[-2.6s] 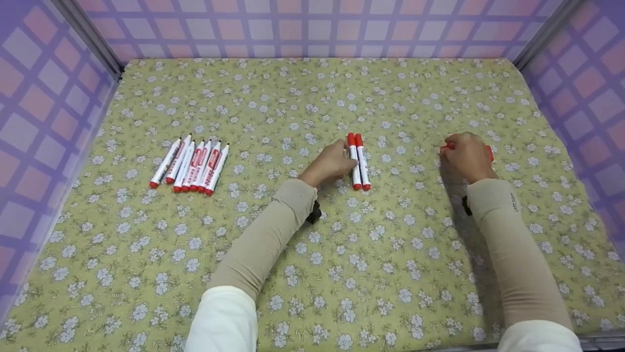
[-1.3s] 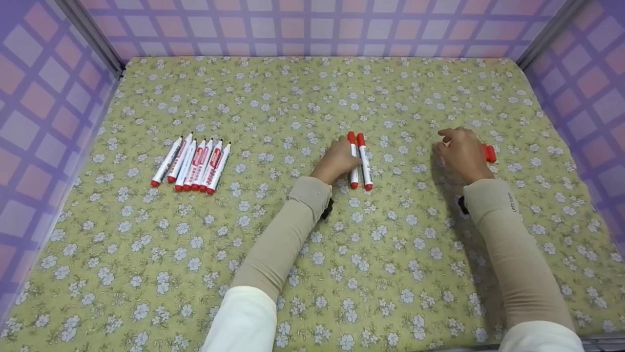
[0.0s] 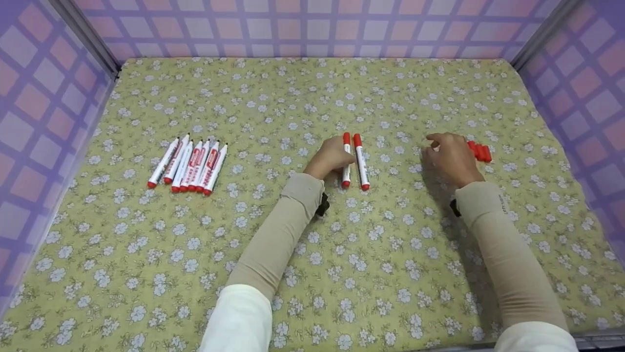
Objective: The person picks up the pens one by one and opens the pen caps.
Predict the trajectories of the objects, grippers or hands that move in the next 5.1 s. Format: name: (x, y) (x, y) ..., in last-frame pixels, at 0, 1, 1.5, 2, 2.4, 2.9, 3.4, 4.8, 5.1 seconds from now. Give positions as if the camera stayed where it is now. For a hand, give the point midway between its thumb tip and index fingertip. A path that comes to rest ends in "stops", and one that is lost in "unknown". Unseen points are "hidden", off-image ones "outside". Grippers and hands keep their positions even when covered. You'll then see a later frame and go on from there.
white marker pen: (347, 165) (335, 154) (317, 150) (314, 142) (316, 144) (318, 148) (320, 149) (323, 150) (316, 148)
red pen cap: (347, 138) (347, 131) (340, 127) (338, 132) (340, 141) (342, 147) (339, 150) (348, 150) (351, 148)
left hand: (348, 154) (338, 141) (325, 133) (323, 135) (326, 141) (329, 146) (331, 146) (332, 148) (324, 145)
right hand: (422, 141) (411, 138) (398, 138) (373, 138) (353, 140) (335, 145) (331, 149) (341, 149) (345, 149)

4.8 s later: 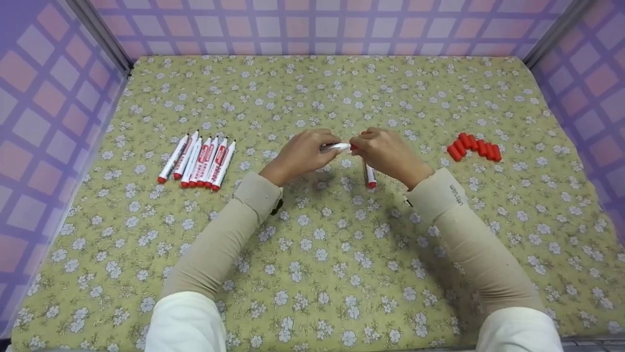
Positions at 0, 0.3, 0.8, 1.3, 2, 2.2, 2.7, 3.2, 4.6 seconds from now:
white marker pen: (330, 148) (323, 146) (304, 142) (282, 145) (244, 162) (237, 163) (232, 165) stops
red pen cap: (355, 148) (357, 146) (361, 147) (362, 149) (363, 152) (363, 152) (363, 153) (365, 153) (406, 133)
left hand: (339, 146) (331, 143) (312, 137) (287, 140) (248, 146) (240, 151) (235, 153) (234, 154) (290, 141)
right hand: (348, 147) (352, 146) (354, 147) (356, 149) (358, 152) (358, 153) (358, 153) (359, 153) (397, 134)

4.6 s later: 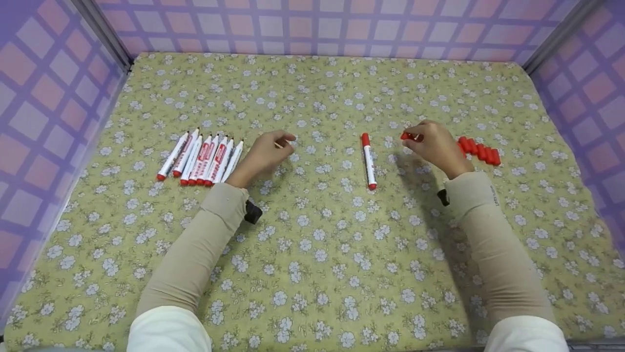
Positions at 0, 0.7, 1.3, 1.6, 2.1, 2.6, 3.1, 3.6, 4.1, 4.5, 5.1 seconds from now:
white marker pen: (369, 166) (369, 166) (369, 166) (369, 166) (369, 166) (369, 166) (369, 167) (368, 166) (364, 166) (362, 163) (351, 151)
red pen cap: (407, 136) (435, 142) (443, 148) (443, 150) (448, 148) hidden hidden hidden hidden hidden hidden
red pen cap: (365, 140) (365, 140) (365, 140) (365, 140) (365, 140) (365, 140) (366, 138) (365, 135) (368, 137) (369, 135) (374, 129)
left hand: (292, 141) (333, 148) (353, 148) (362, 148) (364, 148) (366, 151) (366, 154) (367, 154) (366, 151) (365, 147) (363, 134)
right hand: (399, 136) (428, 142) (435, 150) (437, 150) (439, 147) (438, 145) (436, 142) (431, 141) (425, 140) (418, 139) (411, 136)

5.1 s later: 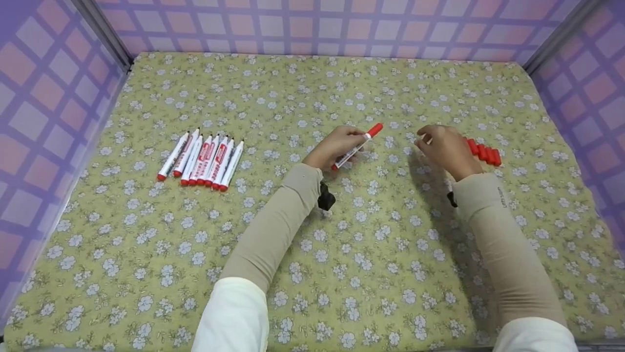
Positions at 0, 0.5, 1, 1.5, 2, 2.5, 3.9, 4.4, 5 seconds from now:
white marker pen: (352, 152) (346, 143) (341, 147) (337, 150) (334, 154) (335, 158) (334, 159) (327, 152) (301, 144)
red pen cap: (375, 129) (367, 134) (363, 145) (356, 150) (348, 155) (347, 158) (353, 158) (359, 155) (363, 156)
left hand: (364, 134) (355, 138) (350, 147) (346, 150) (341, 154) (342, 158) (335, 162) (332, 153) (309, 139)
right hand: (412, 136) (393, 133) (363, 142) (345, 149) (340, 155) (342, 160) (349, 159) (355, 157) (359, 157)

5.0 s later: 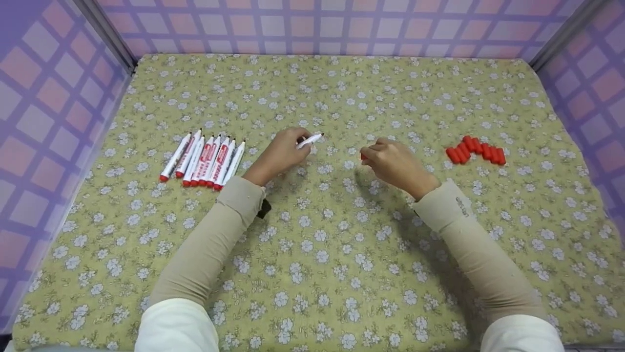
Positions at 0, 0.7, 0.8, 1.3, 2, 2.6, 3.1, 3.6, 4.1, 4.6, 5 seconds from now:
white marker pen: (302, 145) (261, 136) (254, 135) (225, 130) (185, 135) (171, 143) (170, 151) (169, 153) (165, 156) stops
red pen cap: (363, 156) (367, 156) (367, 155) (370, 155) (371, 156) (372, 158) (372, 159) (376, 157) (390, 150) (409, 145) (423, 143)
left hand: (310, 139) (268, 129) (261, 127) (230, 123) (195, 126) (176, 136) (173, 144) (171, 144) (174, 131) (208, 127) (245, 135)
right hand: (360, 158) (362, 156) (362, 156) (363, 156) (365, 156) (367, 158) (367, 158) (370, 156) (382, 148) (400, 143) (416, 141)

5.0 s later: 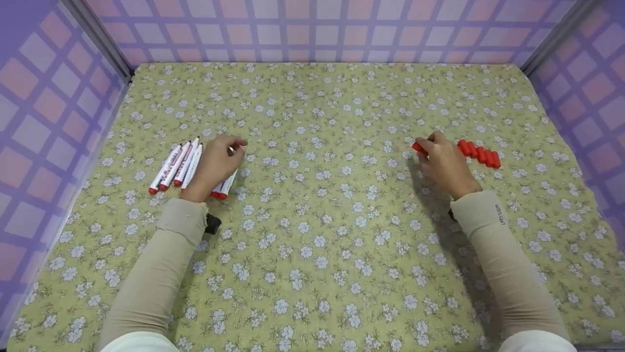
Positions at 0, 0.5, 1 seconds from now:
left hand: (243, 143) (284, 166) unknown
right hand: (412, 145) (427, 151) unknown

